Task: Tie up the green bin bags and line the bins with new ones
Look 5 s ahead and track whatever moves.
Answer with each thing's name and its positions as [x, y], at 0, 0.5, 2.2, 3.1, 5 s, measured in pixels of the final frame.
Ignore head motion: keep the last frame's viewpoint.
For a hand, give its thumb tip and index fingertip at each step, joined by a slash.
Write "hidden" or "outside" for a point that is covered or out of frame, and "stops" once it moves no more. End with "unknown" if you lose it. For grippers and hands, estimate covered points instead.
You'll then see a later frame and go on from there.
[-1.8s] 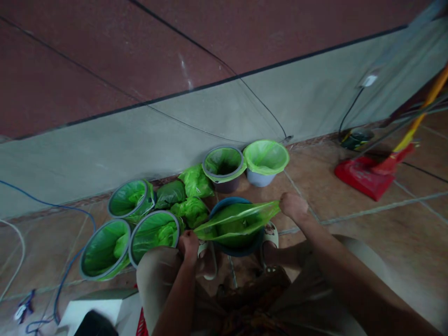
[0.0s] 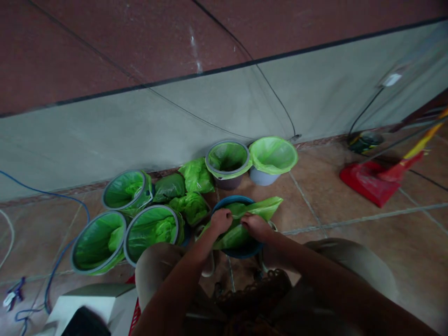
green bin bag with white drawstring: [239, 227] [239, 230] [235, 226] [236, 221] [239, 236]
left hand: [229, 217]/[232, 217] [228, 217]/[234, 216] [227, 203]/[230, 203] [221, 194]/[221, 199] unknown
right hand: [244, 224]/[242, 228] [243, 220]/[238, 220] [230, 222]/[231, 225] [257, 203]/[256, 213] [255, 207]/[250, 199]

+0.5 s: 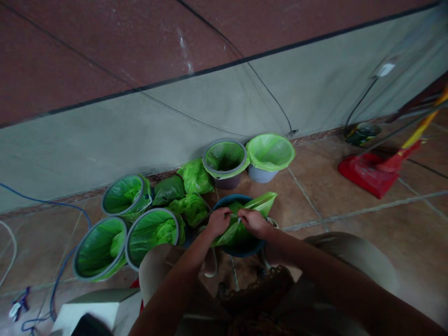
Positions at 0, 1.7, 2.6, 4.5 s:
green bin bag with white drawstring: [239, 229] [235, 225] [235, 221] [238, 236]
left hand: [227, 217]/[234, 216] [226, 203]/[228, 203] [218, 194]/[219, 199] unknown
right hand: [242, 218]/[238, 219] [230, 222]/[232, 224] [254, 201]/[254, 211] [252, 205]/[247, 198]

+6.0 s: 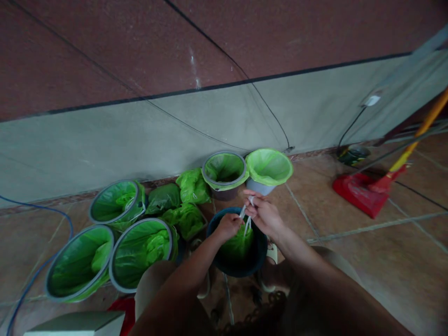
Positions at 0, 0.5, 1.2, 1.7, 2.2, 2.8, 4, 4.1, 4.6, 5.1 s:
left hand: [242, 222]/[243, 228] [244, 219]/[245, 229] [237, 221]/[241, 224] [236, 213]/[242, 212] [238, 215]/[239, 216] [229, 218]/[228, 217] [240, 216]/[237, 217] [240, 218]/[237, 218] [234, 219]/[239, 220] [236, 221]/[236, 224]
right hand: [249, 197]/[247, 191] [245, 205]/[244, 204] [239, 220]/[238, 218] [238, 217]/[237, 215] [243, 211]/[241, 212] [252, 216]/[249, 219] [240, 217]/[242, 222] [239, 220]/[242, 225] [242, 218]/[239, 220] [245, 221]/[243, 225]

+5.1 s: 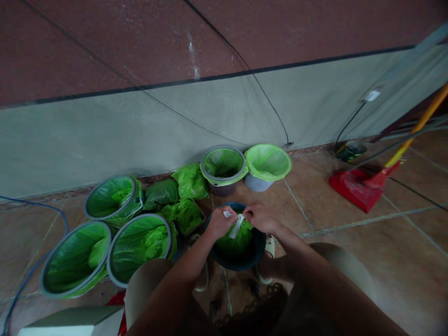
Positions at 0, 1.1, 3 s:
green bin bag with white drawstring: [235, 238] [236, 225] [168, 170]
left hand: [235, 217]/[235, 219] [213, 208]/[214, 199] [171, 182]/[172, 177]
right hand: [244, 216]/[242, 220] [210, 197]/[212, 196] [155, 172]/[159, 169]

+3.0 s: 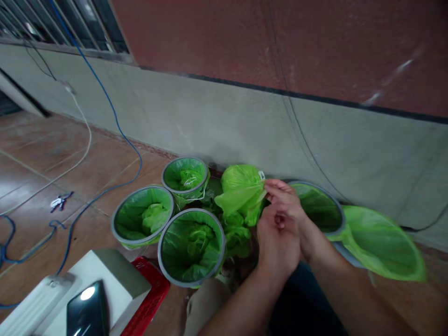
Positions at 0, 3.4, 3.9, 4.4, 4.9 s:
empty green bin bag: [242, 203] hidden hidden outside outside

